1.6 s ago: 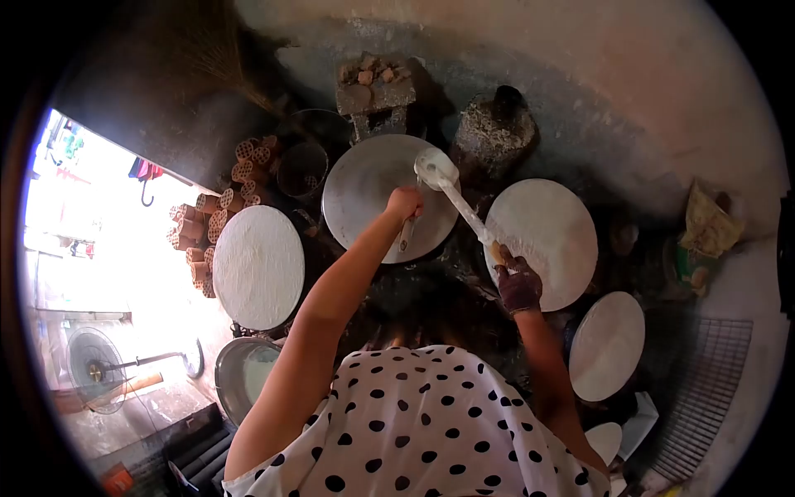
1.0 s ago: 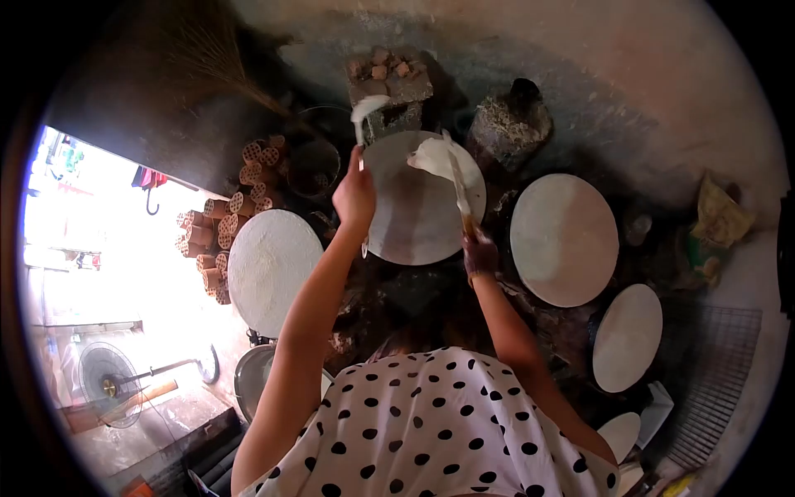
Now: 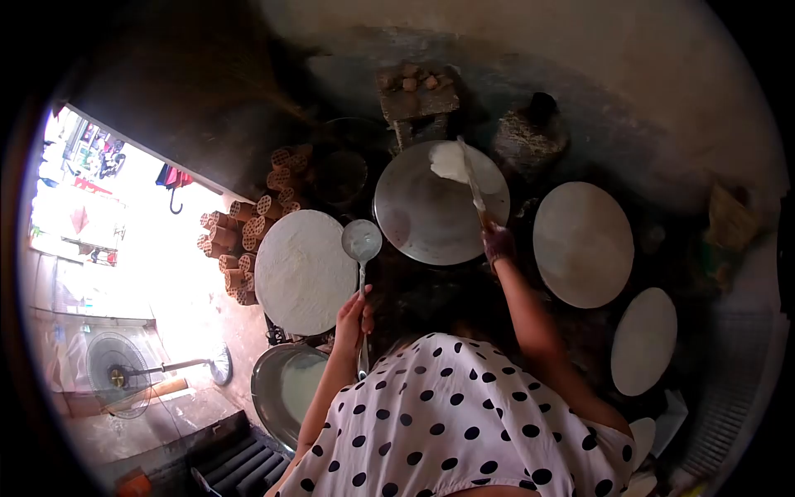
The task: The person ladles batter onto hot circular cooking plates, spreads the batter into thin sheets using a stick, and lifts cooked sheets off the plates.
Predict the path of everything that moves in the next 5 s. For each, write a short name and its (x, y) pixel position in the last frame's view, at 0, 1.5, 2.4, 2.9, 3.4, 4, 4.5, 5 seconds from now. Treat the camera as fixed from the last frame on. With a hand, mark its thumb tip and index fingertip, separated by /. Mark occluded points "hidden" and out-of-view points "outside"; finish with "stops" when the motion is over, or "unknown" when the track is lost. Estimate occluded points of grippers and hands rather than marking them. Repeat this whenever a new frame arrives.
metal ladle: (361, 271) (348, 289) (359, 298) (371, 314) (368, 331) (349, 379) (344, 378) (360, 357)
long wooden spreading stick: (476, 193) (467, 171) (437, 207) (457, 221) (499, 224) (441, 269) (464, 269) (489, 251)
left hand: (359, 296)/(369, 286) (361, 332)/(371, 330) (373, 336)/(381, 334) (388, 352)/(396, 349) (381, 366)/(390, 364) (362, 414)/(369, 412) (354, 413)/(362, 412) (367, 397)/(375, 396)
right hand: (483, 226)/(487, 223) (487, 203)/(488, 198) (477, 215)/(473, 205) (501, 218)/(490, 210) (530, 252)/(525, 244) (431, 286)/(430, 292) (471, 295)/(468, 302) (501, 280)/(499, 289)

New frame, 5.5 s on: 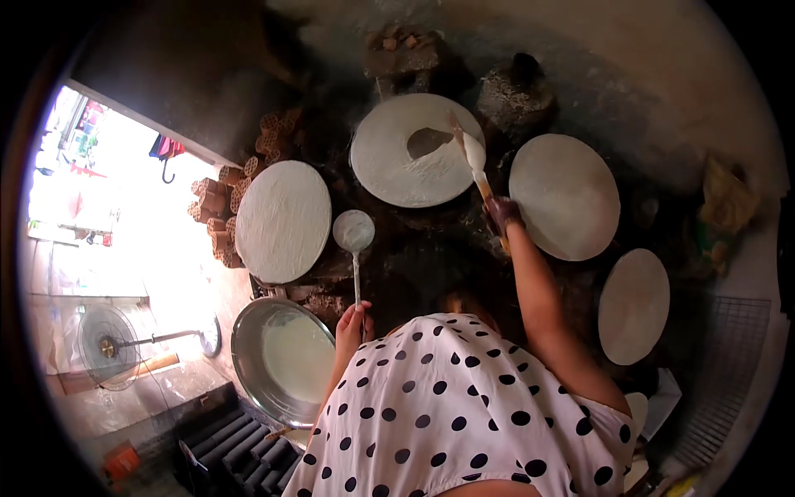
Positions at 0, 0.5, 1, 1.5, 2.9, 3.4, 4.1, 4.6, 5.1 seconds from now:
metal ladle: (355, 261) (358, 253) (363, 252) (375, 204) (337, 311) (363, 181) (332, 205) (265, 348) (253, 364)
long wooden spreading stick: (477, 171) (461, 165) (470, 153) (443, 174) (437, 197) (455, 191) (430, 212) (334, 213) (212, 262)
left hand: (359, 305)/(368, 305) (364, 302)/(370, 293) (365, 301)/(370, 290) (372, 237)/(379, 232) (328, 333)/(340, 328) (368, 198)/(371, 205) (322, 235)/(337, 229) (285, 390)/(288, 376) (272, 391)/(275, 380)
right hand: (487, 197)/(487, 208) (464, 198)/(471, 195) (479, 182)/(479, 177) (476, 206)/(475, 196) (454, 235)/(462, 229) (477, 238)/(480, 222) (448, 241)/(454, 228) (354, 241)/(359, 228) (236, 261)/(234, 243)

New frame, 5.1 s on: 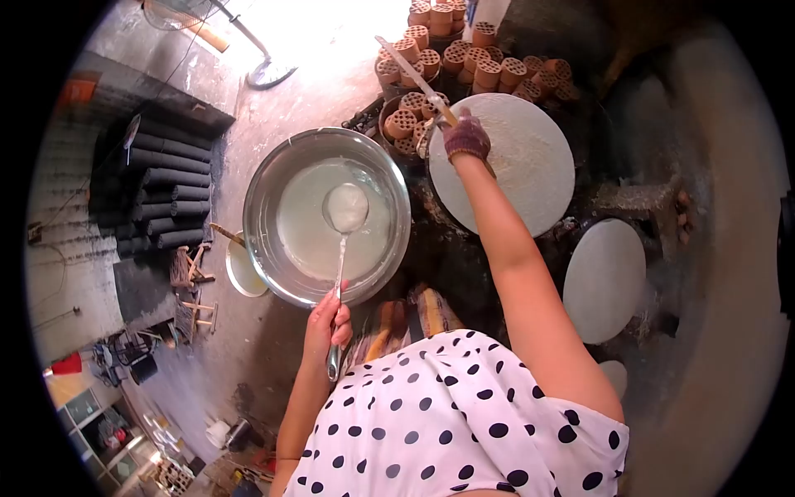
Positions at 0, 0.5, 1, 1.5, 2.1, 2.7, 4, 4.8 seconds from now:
metal ladle: (343, 242) (333, 252) (350, 237) (425, 257) (492, 407) (456, 484) (459, 439) (452, 465)
long wooden spreading stick: (422, 84) (446, 63) (591, 101) (698, 366) outside outside outside outside
thin round white cooked sheet: (507, 162) (508, 162) (522, 165) (612, 288) outside outside stops
left hand: (335, 299)/(345, 284) (329, 304)/(340, 289) (329, 287)/(347, 273) (382, 303)/(399, 294) (453, 381)/(459, 388) (441, 480)/(441, 477) (422, 440)/(430, 433) (424, 463)/(429, 459)
right hand: (443, 124)/(463, 111) (462, 108)/(486, 88) (552, 148)/(575, 134) (652, 346)/(669, 341) outside outside outside outside

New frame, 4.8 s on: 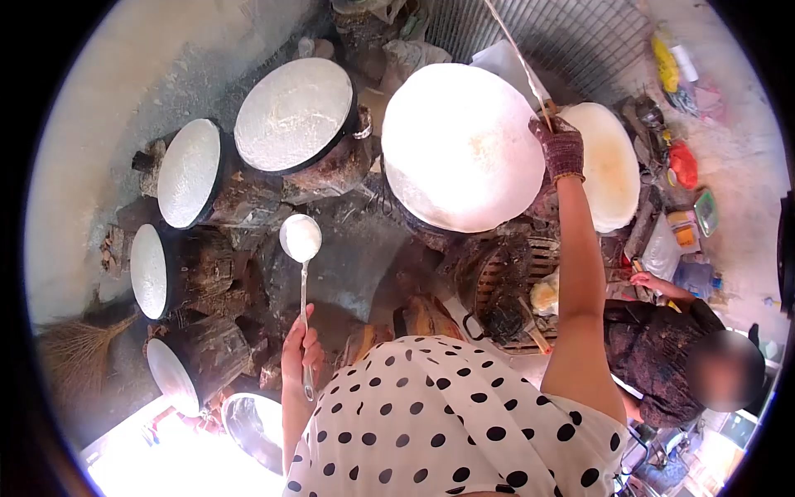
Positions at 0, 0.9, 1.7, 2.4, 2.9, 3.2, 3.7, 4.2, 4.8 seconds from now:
metal ladle: (304, 271) (318, 267) (277, 449) (262, 435) (263, 451) outside outside (202, 451) (148, 374)
long wooden spreading stick: (527, 72) (558, 159) (270, 427) (277, 426) (268, 428) (227, 479) (225, 460) (198, 410) (151, 340)
thin round white cooked sheet: (463, 147) (602, 168) hidden hidden hidden hidden hidden hidden hidden
left hand: (299, 325)/(310, 308) (306, 321)/(319, 305) (287, 454)/(288, 450) (273, 442)/(274, 439) (274, 456)/(273, 449) outside outside (209, 457)/(205, 449) (154, 376)/(156, 373)
right hand: (535, 121)/(540, 121) (569, 207)/(575, 193) (280, 428)/(276, 423) (279, 431)/(280, 424) (274, 418)/(270, 416) (224, 459)/(222, 463) (222, 438)/(214, 446) (201, 389)/(192, 395) (160, 328)/(152, 328)

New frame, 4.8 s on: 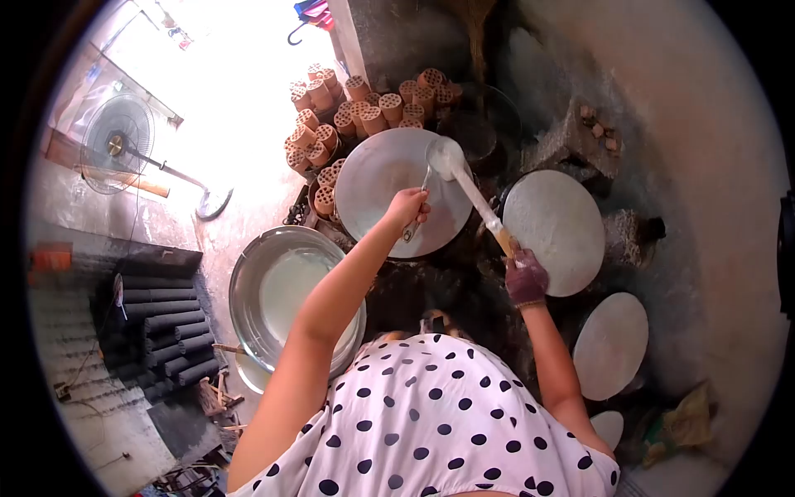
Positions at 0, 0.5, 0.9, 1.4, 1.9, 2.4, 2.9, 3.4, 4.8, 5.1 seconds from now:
metal ladle: (430, 173) (365, 145) (277, 288) (290, 354) (298, 336) (296, 353) (299, 356) (299, 354) (290, 363) (282, 372)
long wooden spreading stick: (487, 215) (446, 188) (431, 179) (436, 183) (440, 177) (423, 172) (400, 189) (438, 197) (376, 247) (366, 252)
left hand: (426, 193)/(431, 196) (362, 191)/(355, 177) (289, 312)/(295, 311) (306, 367)/(311, 372) (309, 359)/(315, 362) (310, 373)/(316, 375) (314, 376)/(319, 380) (313, 376)/(319, 378) (302, 390)/(308, 394) (294, 398)/(299, 400)
right hand: (506, 260)/(509, 238) (451, 232)/(460, 223) (436, 221)/(440, 211) (458, 212)/(457, 200) (456, 201)/(454, 191) (452, 199)/(452, 186) (436, 212)/(435, 199) (454, 218)/(452, 204) (380, 276)/(379, 280) (366, 277)/(365, 283)

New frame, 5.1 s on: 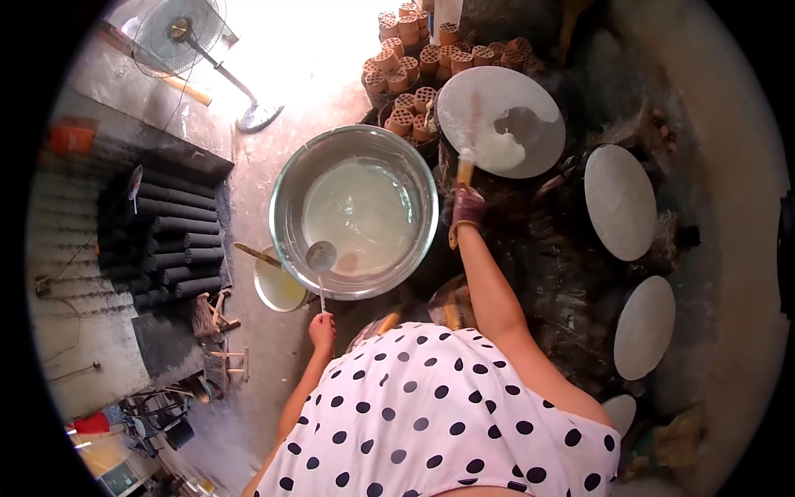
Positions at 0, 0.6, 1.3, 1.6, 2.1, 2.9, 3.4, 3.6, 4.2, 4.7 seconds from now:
metal ladle: (320, 278) (326, 252) (366, 209) (398, 196) (402, 186) (463, 186) (485, 144) (493, 147) (436, 189) (338, 206)
long wooden spreading stick: (467, 159) (475, 180) (546, 174) (546, 184) (567, 151) (533, 149) (550, 161) (503, 159) (540, 177) (420, 200)
left hand: (327, 312)/(332, 316) (332, 288)/(338, 293) (380, 245)/(384, 249) (410, 237)/(416, 241) (413, 232)/(419, 233) (459, 234)/(461, 227) (487, 170)/(490, 172) (497, 165)/(498, 173) (422, 217)/(433, 206) (338, 217)/(344, 218)
right hand: (459, 184)/(456, 191) (479, 213)/(477, 221) (559, 209)/(554, 215) (558, 210)/(554, 217) (565, 180)/(562, 175) (544, 175)/(541, 167) (556, 207)/(559, 197) (515, 197)/(513, 189) (543, 207)/(545, 194) (449, 231)/(444, 217)

